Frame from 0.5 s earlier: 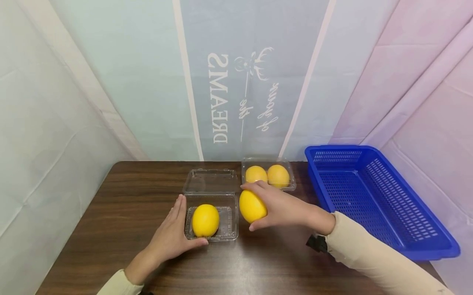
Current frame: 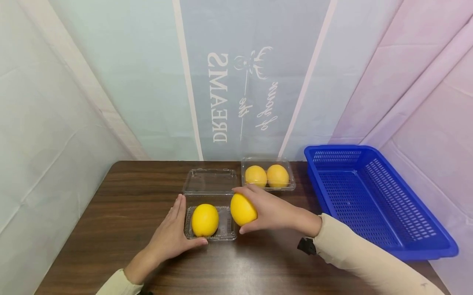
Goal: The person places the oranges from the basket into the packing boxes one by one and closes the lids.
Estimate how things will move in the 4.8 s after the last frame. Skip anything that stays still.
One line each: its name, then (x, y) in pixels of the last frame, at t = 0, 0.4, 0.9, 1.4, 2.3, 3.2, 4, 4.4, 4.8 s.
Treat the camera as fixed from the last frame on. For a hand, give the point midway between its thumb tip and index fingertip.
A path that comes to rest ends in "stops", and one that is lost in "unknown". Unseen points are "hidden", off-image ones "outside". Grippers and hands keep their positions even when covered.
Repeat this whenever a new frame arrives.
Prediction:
orange: (243, 209) (234, 211) (226, 210) (222, 210) (218, 212) stops
right hand: (239, 212) (230, 214) (220, 212) (218, 214) (213, 215) (212, 216) (213, 215) (217, 205) (227, 195)

